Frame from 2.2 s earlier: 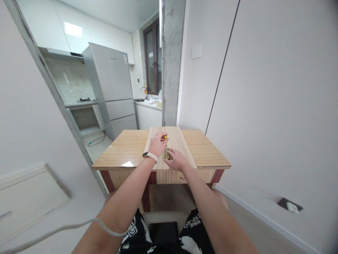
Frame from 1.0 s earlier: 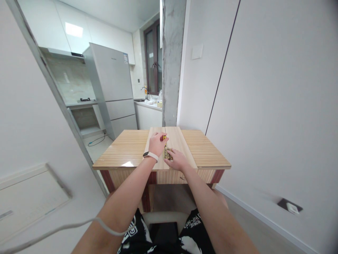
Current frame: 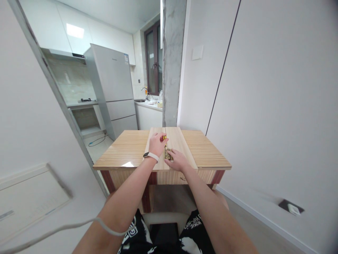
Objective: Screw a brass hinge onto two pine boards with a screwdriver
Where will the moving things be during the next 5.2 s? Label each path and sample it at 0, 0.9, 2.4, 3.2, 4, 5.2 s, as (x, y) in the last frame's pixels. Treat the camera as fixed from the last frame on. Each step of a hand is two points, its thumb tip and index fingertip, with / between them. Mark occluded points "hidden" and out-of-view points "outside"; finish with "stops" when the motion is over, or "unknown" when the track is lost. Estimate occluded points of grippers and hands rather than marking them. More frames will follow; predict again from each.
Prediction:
right hand: (166, 161)/(167, 151) (165, 161)/(167, 151) (165, 160)/(167, 151) (165, 160)/(167, 151) (165, 160)/(167, 151) (164, 146)/(163, 137)

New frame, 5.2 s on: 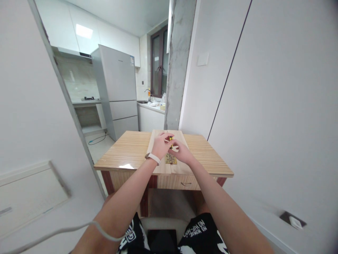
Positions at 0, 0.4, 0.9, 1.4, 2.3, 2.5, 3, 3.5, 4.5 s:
red and yellow screwdriver: (171, 143) (182, 148) (193, 155) (193, 156) (193, 156) (193, 156) (191, 155) (183, 145) (177, 143)
left hand: (174, 141)/(175, 137) (162, 142)/(163, 139) (161, 153)/(163, 154) (161, 153)/(164, 154) (174, 158)/(177, 158) (175, 158)/(178, 159) (174, 159)/(178, 159) (174, 160)/(178, 158) (173, 160)/(177, 156)
right hand: (169, 150)/(168, 141) (178, 147)/(179, 141) (190, 153)/(190, 150) (190, 154)/(190, 151) (190, 154)/(190, 152) (189, 154)/(189, 152) (188, 153)/(189, 150) (181, 143)/(182, 141) (175, 144)/(174, 140)

